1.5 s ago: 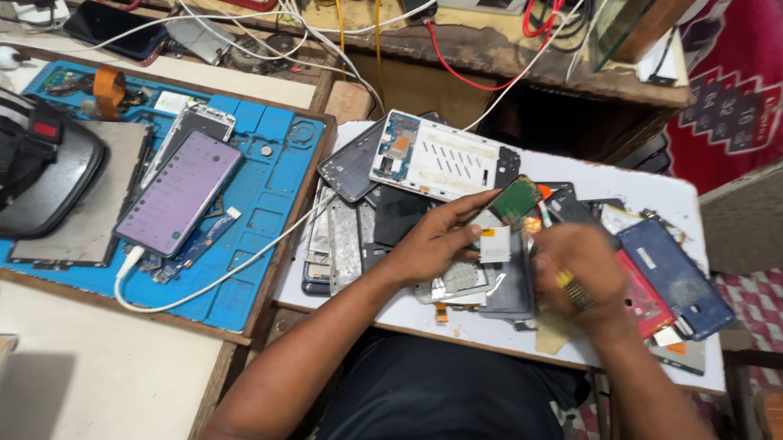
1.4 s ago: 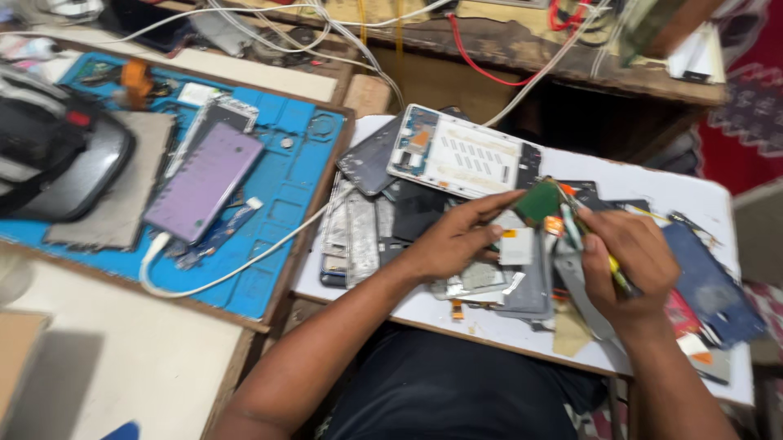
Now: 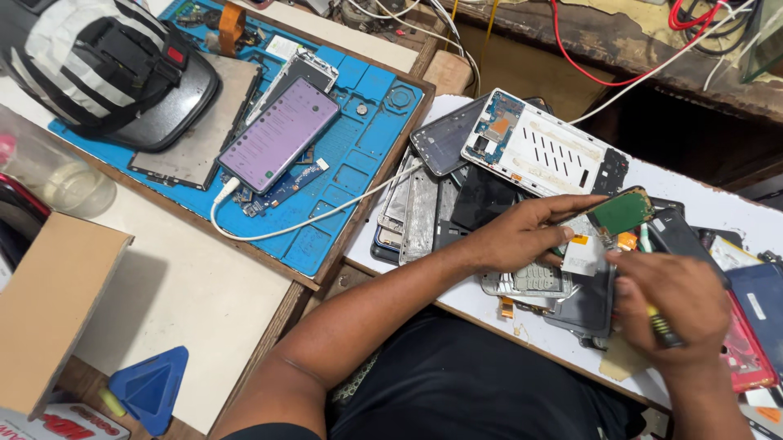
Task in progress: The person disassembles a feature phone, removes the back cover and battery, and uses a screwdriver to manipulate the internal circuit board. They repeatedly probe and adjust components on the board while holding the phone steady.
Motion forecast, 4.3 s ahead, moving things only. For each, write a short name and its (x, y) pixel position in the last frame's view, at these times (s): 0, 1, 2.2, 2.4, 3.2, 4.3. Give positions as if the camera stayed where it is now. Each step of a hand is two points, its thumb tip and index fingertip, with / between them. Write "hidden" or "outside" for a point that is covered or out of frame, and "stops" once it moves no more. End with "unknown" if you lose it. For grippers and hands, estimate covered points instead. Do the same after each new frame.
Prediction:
yellow and black screwdriver: (652, 315) (667, 299) (695, 257) (706, 267) (609, 292) (572, 282)
feature phone body with green circuit board and screen: (599, 224) (599, 224) (590, 241) (570, 223) (549, 197) (549, 196)
left hand: (569, 235)/(603, 197) (570, 238)/(601, 198) (588, 249)/(588, 229) (576, 224)/(572, 205) (554, 182)/(568, 162) (555, 182)/(573, 146)
right hand: (644, 266)/(630, 255) (634, 266)/(636, 251) (662, 263)/(680, 244) (736, 284)/(704, 275) (576, 295)/(585, 264) (546, 281)/(557, 264)

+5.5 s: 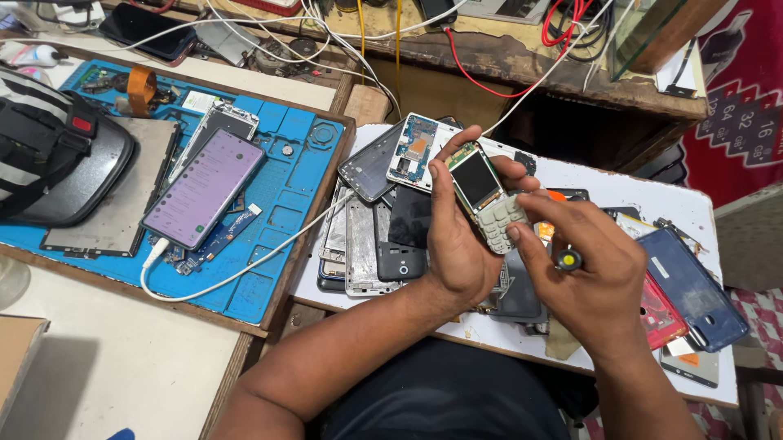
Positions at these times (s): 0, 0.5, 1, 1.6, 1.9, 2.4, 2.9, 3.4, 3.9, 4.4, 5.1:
yellow and black screwdriver: (568, 259) (576, 245) (579, 235) (495, 276) (493, 278) (681, 271) (679, 224) (579, 240) (581, 247) (560, 250) (537, 257)
feature phone body with green circuit board and screen: (486, 196) (485, 205) (467, 193) (442, 173) (450, 178) (486, 209) (496, 215) (486, 212) (483, 204) (475, 204) (483, 210)
white rubber keypad: (502, 224) (501, 230) (486, 217) (459, 197) (464, 204) (488, 234) (488, 232) (488, 230) (488, 229) (481, 228) (494, 234)
white feature phone front housing: (462, 278) (462, 278) (462, 278) (476, 288) (479, 285) (576, 249) (557, 212) (533, 195) (509, 203) (493, 205) (478, 213)
left hand: (425, 166)/(475, 131) (429, 179)/(476, 141) (407, 166)/(452, 134) (382, 142)/(429, 111) (393, 148)/(442, 120) (482, 161)/(502, 156) (538, 214)/(517, 166) (533, 203)/(494, 157) (435, 170)/(475, 156) (422, 171)/(474, 147) (425, 178)/(479, 138)
right hand: (514, 229)/(525, 196) (520, 224)/(527, 207) (521, 215)/(534, 196) (482, 296)/(483, 264) (479, 303)/(480, 261) (634, 248)/(615, 229) (615, 195)/(624, 166) (527, 230)/(566, 171) (511, 241)/(545, 206) (503, 240)/(532, 197) (487, 251)/(507, 201)

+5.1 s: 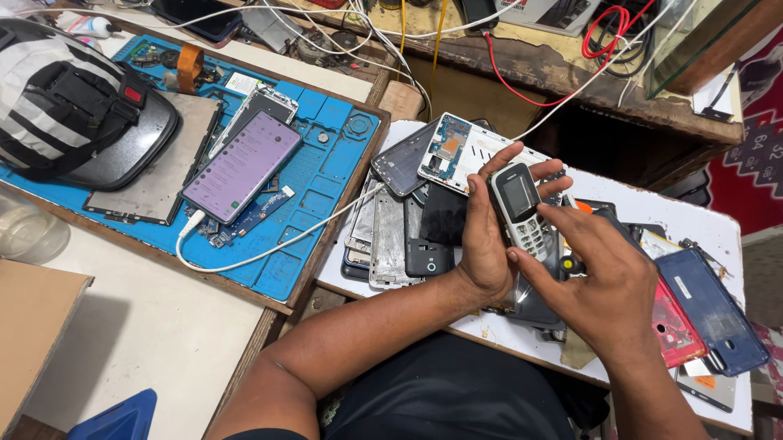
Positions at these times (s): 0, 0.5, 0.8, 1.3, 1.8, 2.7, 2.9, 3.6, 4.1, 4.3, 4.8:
yellow and black screwdriver: (569, 264) (568, 262) (558, 278) (663, 287) (638, 288) (709, 318) (698, 306) (684, 305) (683, 294) (659, 340) (599, 253)
feature phone body with green circuit board and screen: (517, 214) (523, 210) (510, 208) (576, 214) (579, 230) (606, 255) (592, 247) (600, 234) (543, 227) (524, 230) (511, 203)
white feature phone front housing: (521, 213) (525, 210) (513, 211) (580, 201) (588, 212) (604, 264) (591, 253) (599, 238) (551, 215) (526, 220) (511, 196)
left hand: (464, 177)/(519, 143) (517, 182)/(524, 154) (509, 173)/(505, 153) (557, 214)/(562, 196) (570, 193)/(578, 191) (589, 270)/(605, 239) (598, 279)/(606, 242) (598, 252)/(613, 224) (542, 203)/(538, 194) (528, 235)/(527, 205) (509, 203)/(502, 185)
right hand: (517, 254)/(543, 206) (521, 256)/(539, 209) (516, 260)/(532, 220) (612, 242)/(627, 213) (582, 281)/(611, 223) (630, 281)/(641, 246) (623, 262)/(623, 241) (612, 252)/(634, 228) (726, 251)/(650, 256) (742, 309)/(631, 317) (578, 249)/(574, 245)

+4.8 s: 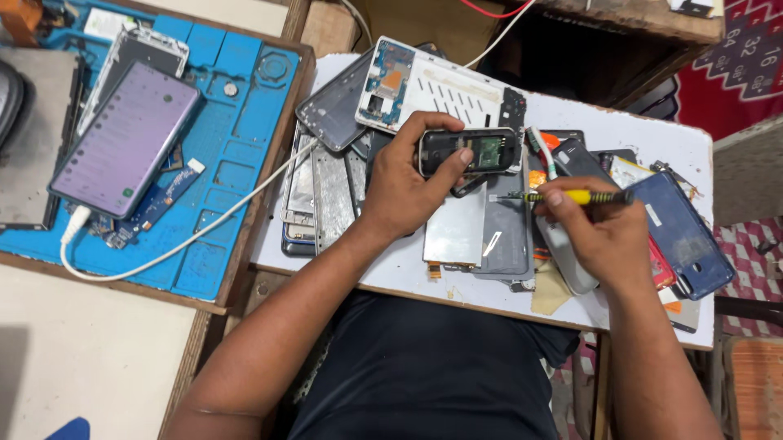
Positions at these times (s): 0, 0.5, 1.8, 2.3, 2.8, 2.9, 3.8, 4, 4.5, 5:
yellow and black screwdriver: (573, 197) (609, 197) (579, 196) (574, 200) (574, 207) (577, 206) (637, 253) (617, 239) (632, 250) (617, 259)
feature phone body with green circuit board and screen: (470, 153) (452, 211) (457, 232) (460, 235) (462, 237) (463, 235) (507, 210) (511, 227) (505, 239) (515, 243)
white feature phone front housing: (470, 144) hidden hidden hidden hidden hidden hidden hidden hidden (515, 235)
left hand: (467, 154)/(458, 131) (482, 183)/(461, 184) (493, 208)/(491, 200) (494, 213)/(492, 204) (496, 214)/(493, 204) (497, 217)/(498, 200) (495, 255)/(519, 191) (481, 250)/(531, 194) (473, 263)/(537, 200) (486, 271)/(541, 200)
right hand: (549, 195)/(544, 190) (600, 189)/(577, 192) (571, 204)/(640, 192) (565, 211)/(636, 201) (561, 217)/(634, 210) (565, 216)/(636, 209) (620, 255)/(722, 251) (599, 248)/(689, 243) (608, 252)/(707, 256) (594, 261)/(694, 265)

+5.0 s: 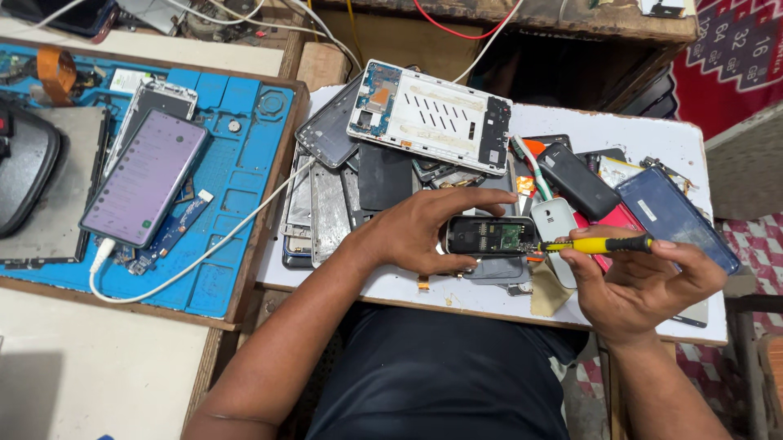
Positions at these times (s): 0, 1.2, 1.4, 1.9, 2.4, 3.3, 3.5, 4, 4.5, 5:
yellow and black screwdriver: (590, 246) (560, 257) (557, 256) (555, 249) (554, 246) (535, 259) (534, 264) (535, 263) (541, 255) (540, 259)
left hand: (468, 265)/(510, 193) (471, 263)/(511, 208) (470, 263)/(510, 210) (471, 264)/(502, 225) (470, 264)/(496, 232) (470, 263)/(503, 213) stops
right hand: (571, 251)/(657, 245) (539, 264)/(615, 261) (537, 262)/(611, 256) (535, 259)/(608, 247) (535, 257)/(603, 243) (534, 274)/(577, 257) (530, 278)/(582, 265) (521, 280)/(571, 276) (522, 284)/(585, 265) (521, 270)/(590, 254)

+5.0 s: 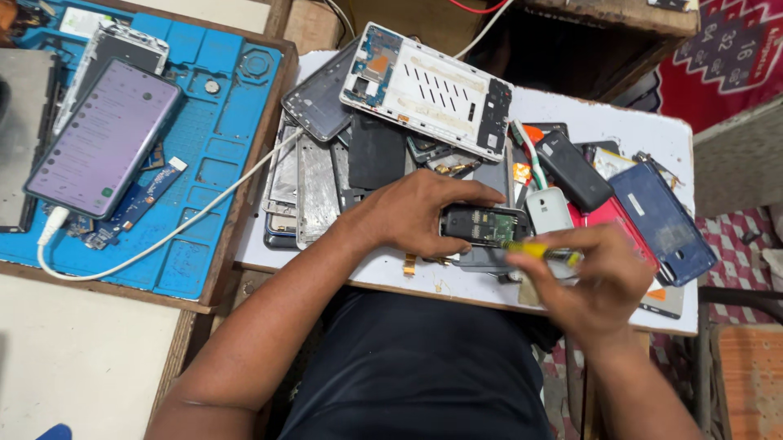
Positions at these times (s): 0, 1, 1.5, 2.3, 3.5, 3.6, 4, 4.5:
yellow and black screwdriver: (535, 249) (535, 240) (520, 268) (518, 254) (549, 225) (548, 226) (535, 227) (525, 230)
left hand: (460, 252)/(499, 198) (460, 255)/(498, 204) (459, 252)/(498, 200) (461, 248)/(501, 197) (470, 240)/(474, 222) (470, 240)/(474, 222) (471, 231)/(471, 219) (468, 220)/(469, 211)
right hand: (514, 260)/(587, 246) (510, 247)/(572, 234) (504, 265)/(554, 267) (502, 261)/(556, 254) (548, 224)/(604, 224) (546, 224)/(601, 225) (534, 230)/(592, 227) (522, 235)/(583, 231)

